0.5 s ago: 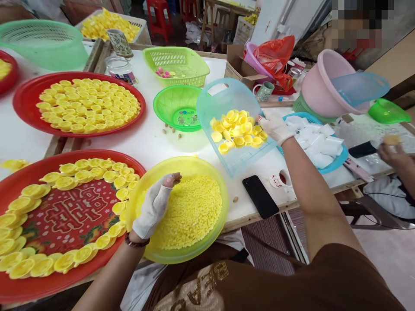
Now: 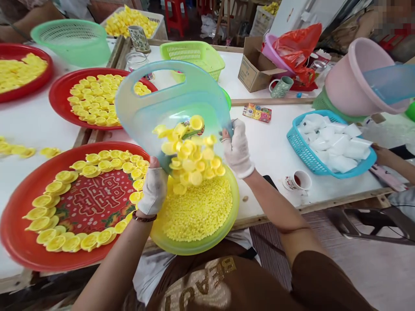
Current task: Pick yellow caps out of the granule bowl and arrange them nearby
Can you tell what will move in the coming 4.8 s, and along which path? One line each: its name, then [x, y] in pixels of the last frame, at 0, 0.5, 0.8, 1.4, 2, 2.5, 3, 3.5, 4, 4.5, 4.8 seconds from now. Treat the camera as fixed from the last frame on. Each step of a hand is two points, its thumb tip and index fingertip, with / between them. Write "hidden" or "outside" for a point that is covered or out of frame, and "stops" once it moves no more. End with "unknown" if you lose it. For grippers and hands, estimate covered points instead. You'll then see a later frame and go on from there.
translucent blue plastic scoop: [174, 112] [237, 87] [261, 130] [252, 137] stops
bunch of yellow caps: [191, 154] [197, 176] stops
yellow plastic cap: hidden hidden [212, 147] [209, 150] [202, 144] hidden hidden hidden hidden hidden hidden
yellow plastic cap: hidden [187, 204] [187, 204] [187, 204] [189, 209] [191, 213] [192, 211] [189, 211] [182, 209] [117, 188] [122, 184]
right hand: [226, 132]/[225, 120] [267, 119]/[271, 109] [283, 135]/[286, 131] [208, 150]/[206, 151] [201, 144]/[203, 145] [206, 208]/[204, 202] [199, 208]/[195, 209] [209, 205]/[207, 208] [200, 208]/[196, 212] [209, 207]/[208, 212] [190, 201]/[191, 203]

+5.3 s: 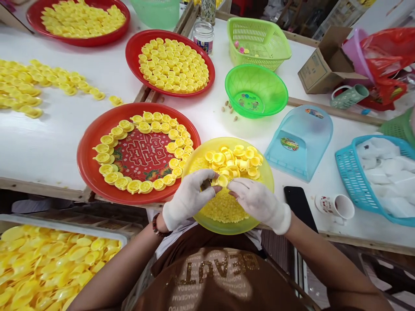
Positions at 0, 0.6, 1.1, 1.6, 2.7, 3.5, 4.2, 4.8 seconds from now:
yellow plastic cap: [222, 181] [223, 187] [223, 186] [161, 153] [170, 156] stops
yellow plastic cap: hidden hidden hidden hidden [215, 175] [219, 184] [157, 165] [167, 169]
left hand: [218, 187]/[218, 182] [219, 192]/[219, 185] [219, 191]/[220, 182] [164, 159]/[160, 153] [216, 173]/[217, 169] [220, 190]/[216, 179] [160, 169]/[157, 162] [202, 184]/[199, 173]
right hand: [234, 191]/[231, 193] [233, 188]/[229, 190] [239, 194]/[238, 194] [237, 193]/[237, 194] [230, 194]/[228, 194] [237, 191]/[233, 192] [232, 173]/[228, 173] [235, 197]/[236, 187]

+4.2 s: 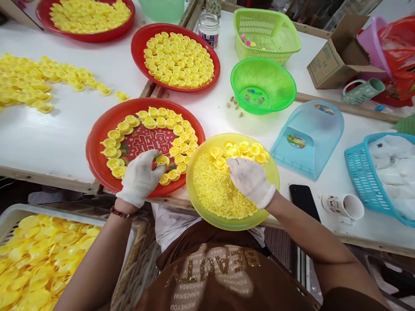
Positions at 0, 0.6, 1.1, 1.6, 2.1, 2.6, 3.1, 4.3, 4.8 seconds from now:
yellow plastic cap: [162, 160] [171, 164] stops
yellow plastic cap: hidden [221, 178] [226, 180] [219, 177] [160, 165] stops
yellow plastic cap: hidden hidden hidden hidden hidden hidden [220, 182] [222, 182] [148, 166]
left hand: [164, 164]/[161, 157] [207, 180]/[203, 169] [222, 184]/[222, 177] [216, 181]/[216, 170] [158, 169]/[157, 164] [221, 164]/[224, 161] [218, 187]/[219, 174] [219, 186]/[221, 178] [145, 169]/[145, 164]
right hand: [236, 169]/[233, 169] [239, 193]/[240, 183] [233, 183]/[227, 181] [241, 190]/[238, 191] [242, 188]/[239, 192] [230, 190]/[227, 188] [230, 183]/[225, 184] [240, 185]/[236, 188] [222, 156]/[218, 158]

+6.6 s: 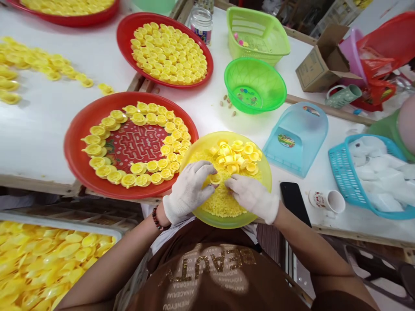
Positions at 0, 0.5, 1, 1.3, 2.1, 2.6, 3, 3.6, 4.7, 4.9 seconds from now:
yellow plastic cap: [215, 179] [123, 161] [127, 165] stops
yellow plastic cap: hidden hidden hidden [214, 177] [217, 180] [218, 181] [218, 179] [209, 178] [117, 156] [117, 156]
left hand: [212, 182]/[214, 174] [119, 162]/[121, 156] [198, 170]/[199, 155] [210, 183]/[215, 174] [209, 185]/[214, 176] [212, 186]/[216, 177] [213, 183]/[216, 175] [206, 183]/[207, 173] [195, 167]/[196, 163] [207, 165]/[207, 153]
right hand: [232, 191]/[230, 191] [230, 172]/[228, 171] unknown

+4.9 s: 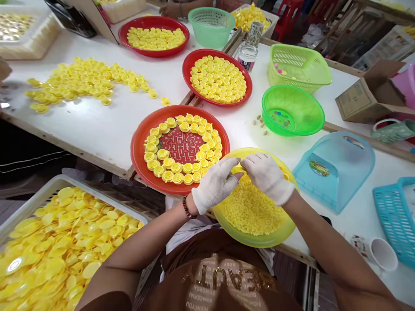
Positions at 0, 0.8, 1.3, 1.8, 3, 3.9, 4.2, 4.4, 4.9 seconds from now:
yellow plastic cap: [238, 168] [237, 190] [241, 193] [244, 193] [179, 129] stops
yellow plastic cap: hidden hidden hidden hidden [251, 170] [244, 187] [243, 188] [242, 188] [245, 193]
left hand: [241, 174]/[241, 164] [238, 193]/[238, 188] [241, 196]/[242, 188] [242, 198]/[245, 190] [252, 172]/[250, 164] [239, 192]/[239, 181] [238, 191]/[239, 184] [240, 191]/[240, 184] [244, 197]/[244, 195]
right hand: [239, 171]/[238, 168] [255, 201]/[250, 200] [256, 206]/[253, 204] [259, 194]/[250, 196] [248, 175]/[249, 163] [254, 198]/[251, 199] [254, 191]/[245, 188] [257, 206]/[255, 205] [253, 194]/[250, 196]

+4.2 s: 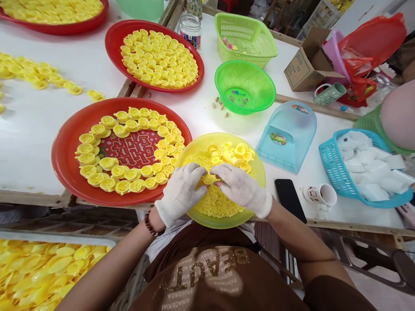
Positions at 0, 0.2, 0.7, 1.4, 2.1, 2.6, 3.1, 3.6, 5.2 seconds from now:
yellow plastic cap: [209, 179] [207, 180] [211, 184] [113, 137] stops
yellow plastic cap: hidden hidden hidden hidden [202, 171] [202, 178] [205, 180] [209, 182] [91, 150]
left hand: [205, 184]/[205, 176] [205, 184]/[204, 177] [211, 188]/[211, 186] [113, 143]/[103, 138] [210, 176]/[210, 170] [201, 182]/[202, 175] [202, 186]/[204, 178] [207, 187]/[208, 180] [186, 163]/[183, 155]
right hand: [219, 180]/[210, 179] [226, 192]/[225, 191] [217, 183]/[215, 186] [222, 185]/[218, 185] [222, 172]/[215, 176] [221, 190]/[217, 189] [216, 196]/[214, 189] [219, 182]/[212, 182] unknown

